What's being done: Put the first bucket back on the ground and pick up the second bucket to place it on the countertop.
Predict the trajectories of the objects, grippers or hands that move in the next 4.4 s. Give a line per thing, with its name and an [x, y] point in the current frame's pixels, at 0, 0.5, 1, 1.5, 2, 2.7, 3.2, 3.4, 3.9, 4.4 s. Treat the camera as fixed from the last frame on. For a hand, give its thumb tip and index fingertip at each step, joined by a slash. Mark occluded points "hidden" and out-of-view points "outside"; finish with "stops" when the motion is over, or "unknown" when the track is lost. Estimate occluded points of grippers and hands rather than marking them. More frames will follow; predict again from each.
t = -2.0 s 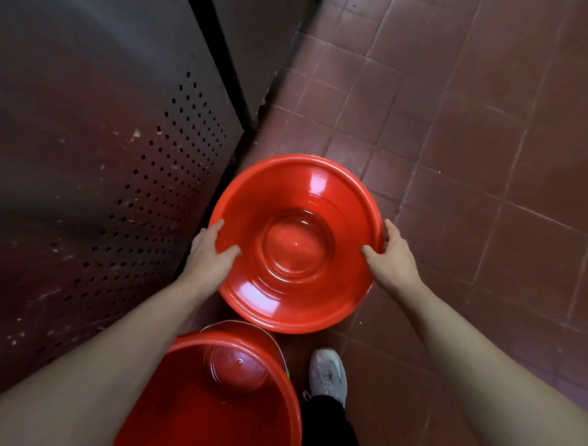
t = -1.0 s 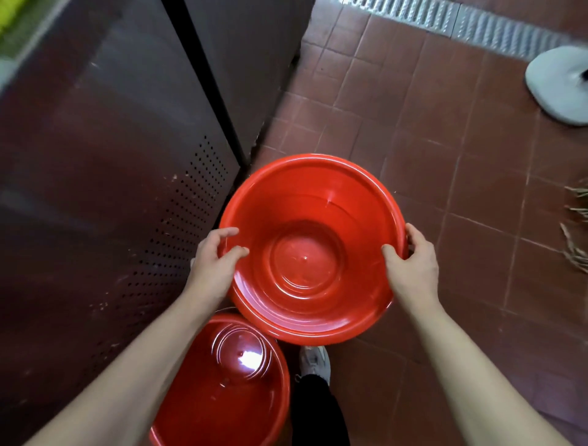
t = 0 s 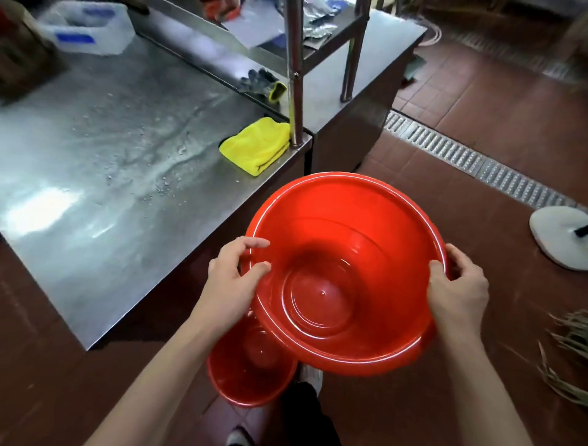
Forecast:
red plastic bucket with wire handle: [344, 275] [289, 257] [161, 273] [51, 278] [20, 233] [61, 175] [89, 156] [96, 158] [115, 150] [102, 138]
left hand: [268, 264]/[270, 243] [55, 358]/[33, 336] outside outside outside outside outside outside outside outside
right hand: [436, 259]/[450, 243] [381, 255]/[400, 220] [115, 309]/[158, 240] outside outside outside outside/[18, 80] outside/[24, 88] [35, 90]/[69, 84] [33, 84]/[62, 73]

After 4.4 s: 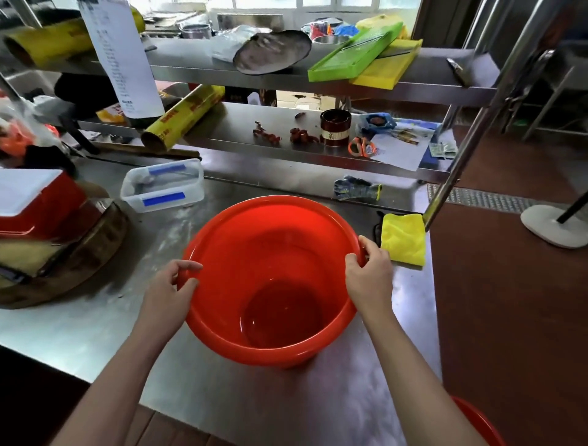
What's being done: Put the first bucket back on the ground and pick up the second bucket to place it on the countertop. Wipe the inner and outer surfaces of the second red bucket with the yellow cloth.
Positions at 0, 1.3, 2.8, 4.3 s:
yellow cloth with black trim: [402, 238] [402, 238] [402, 238] [416, 275]
left hand: [193, 277]/[204, 265] [331, 283]/[348, 280] [411, 265]/[412, 254] [436, 292]/[434, 284]
right hand: [352, 255]/[360, 237] [443, 306]/[445, 287] [434, 266]/[431, 258] [444, 272]/[418, 274]

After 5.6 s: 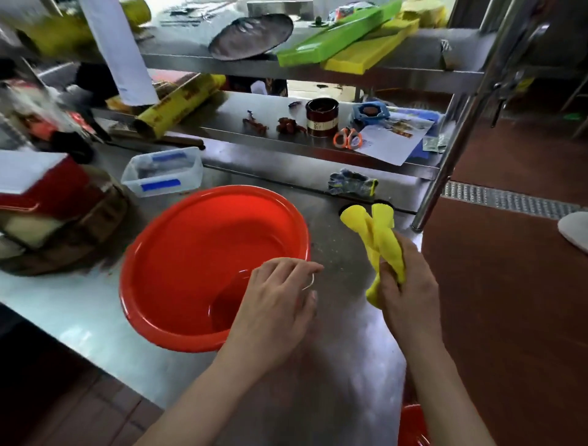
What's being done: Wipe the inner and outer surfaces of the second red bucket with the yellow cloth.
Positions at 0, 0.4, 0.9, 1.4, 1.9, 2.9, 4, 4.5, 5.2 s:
red plastic bucket with wire handle: [217, 269] [217, 269] [217, 269] [249, 272] [252, 272] [244, 280] [241, 284] [250, 292] [247, 292]
yellow cloth with black trim: [378, 245] [325, 232] [285, 226] [267, 243] [270, 251] [284, 267] [283, 237] [222, 187] [237, 184]
left hand: [309, 293]/[317, 270] [222, 286]/[228, 261] [160, 255]/[164, 235] [168, 248]/[165, 213] [148, 235]/[160, 203] [148, 255]/[140, 200] [131, 245]/[120, 209] [139, 243]/[133, 204] [138, 239]/[134, 202]
right hand: [385, 264]/[389, 231] [337, 254]/[339, 219] [294, 246]/[297, 212] [277, 268]/[282, 234] [282, 276]/[291, 246] [284, 300]/[295, 267] [284, 258]/[288, 226] [202, 199]/[197, 165] [217, 177]/[236, 164]

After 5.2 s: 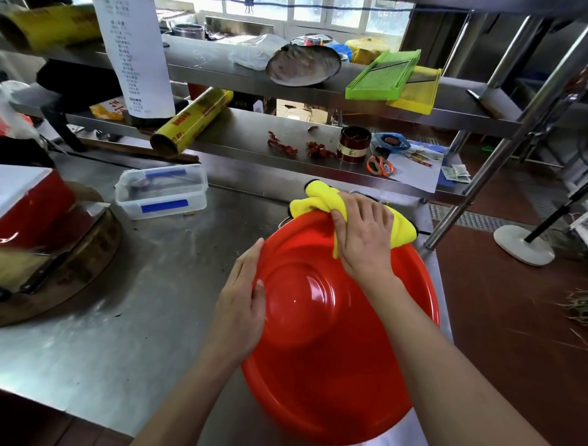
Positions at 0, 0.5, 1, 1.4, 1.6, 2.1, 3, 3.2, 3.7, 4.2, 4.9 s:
red plastic bucket with wire handle: [334, 324] [343, 330] [333, 328] [332, 320] [333, 316] [334, 316] [317, 304] [314, 306] [314, 304] [313, 306] [322, 319]
yellow cloth with black trim: [349, 215] [347, 219] [335, 216] [376, 227] [374, 223] [303, 211] [399, 266] [401, 278] [398, 255] [382, 244] [413, 292]
left hand: [259, 279]/[259, 238] [268, 283]/[271, 238] [253, 283]/[252, 242] [252, 278]/[249, 237] [253, 278]/[250, 236] [253, 275]/[251, 234] [243, 269]/[235, 230] [242, 268]/[236, 229] [246, 272]/[243, 232] [236, 275]/[228, 239] [252, 286]/[240, 248]
right hand: [339, 209]/[346, 195] [319, 211]/[321, 201] [310, 218]/[315, 197] [364, 214]/[372, 200] [354, 212]/[358, 196] [282, 221]/[280, 201] [397, 282]/[403, 257] [393, 296]/[399, 274] [398, 273]/[402, 241] [384, 263]/[389, 230] [403, 315]/[425, 279]

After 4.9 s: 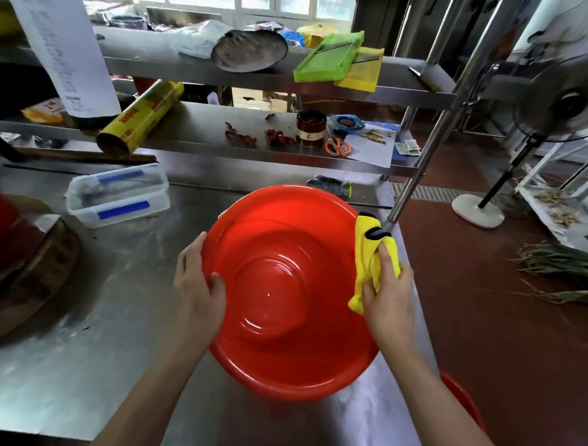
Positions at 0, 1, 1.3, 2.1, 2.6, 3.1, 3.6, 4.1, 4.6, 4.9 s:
red plastic bucket with wire handle: [291, 292] [292, 308] [295, 306] [294, 313] [286, 312] [273, 310] [276, 312] [278, 288] [272, 299] [275, 305]
yellow cloth with black trim: [373, 257] [348, 231] [370, 258] [342, 218] [344, 234] [364, 284] [351, 254] [352, 252] [353, 260] [352, 259]
left hand: [219, 271]/[202, 236] [270, 207]/[306, 185] [275, 203]/[311, 180] [276, 209]/[300, 191] [260, 213]/[285, 187] [251, 214]/[271, 186] [241, 217]/[259, 191] [215, 217]/[225, 183] [234, 222]/[223, 192] [258, 219]/[284, 186]
right hand: [367, 279]/[382, 244] [357, 260]/[355, 224] [370, 286]/[373, 249] [340, 243]/[337, 202] [355, 278]/[350, 226] [369, 314]/[364, 279] [363, 277]/[360, 239] [362, 276]/[361, 240] [355, 285]/[365, 246] [357, 284]/[363, 245]

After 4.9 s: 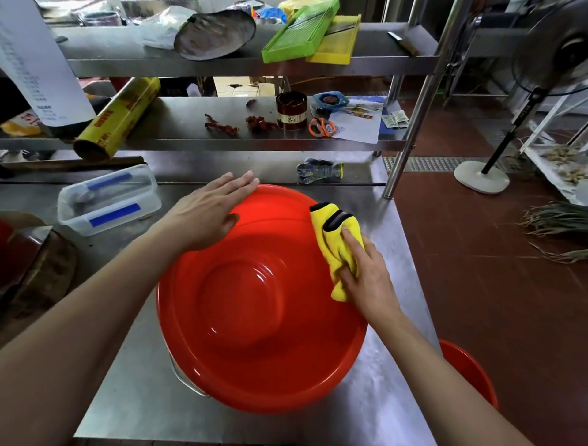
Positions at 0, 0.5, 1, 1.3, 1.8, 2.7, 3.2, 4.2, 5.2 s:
red plastic bucket with wire handle: [260, 298] [261, 294] [258, 289] [257, 287] [261, 276] [263, 287] [258, 287] [260, 292] [262, 293]
yellow cloth with black trim: [337, 244] [350, 265] [347, 265] [330, 239] [324, 210] [318, 207] [340, 243] [329, 225] [324, 318]
left hand: [235, 213]/[257, 177] [222, 203]/[260, 173] [211, 210]/[242, 178] [201, 215]/[224, 179] [202, 220]/[205, 180] [233, 197]/[251, 170] [230, 200]/[248, 171] [228, 203]/[244, 172] [229, 208]/[244, 177]
right hand: [344, 268]/[347, 228] [354, 290]/[359, 252] [349, 286]/[358, 249] [339, 258]/[340, 222] [336, 232]/[334, 196] [326, 237]/[315, 193] [357, 275]/[349, 233] [343, 269]/[340, 209] [305, 343]/[301, 323]

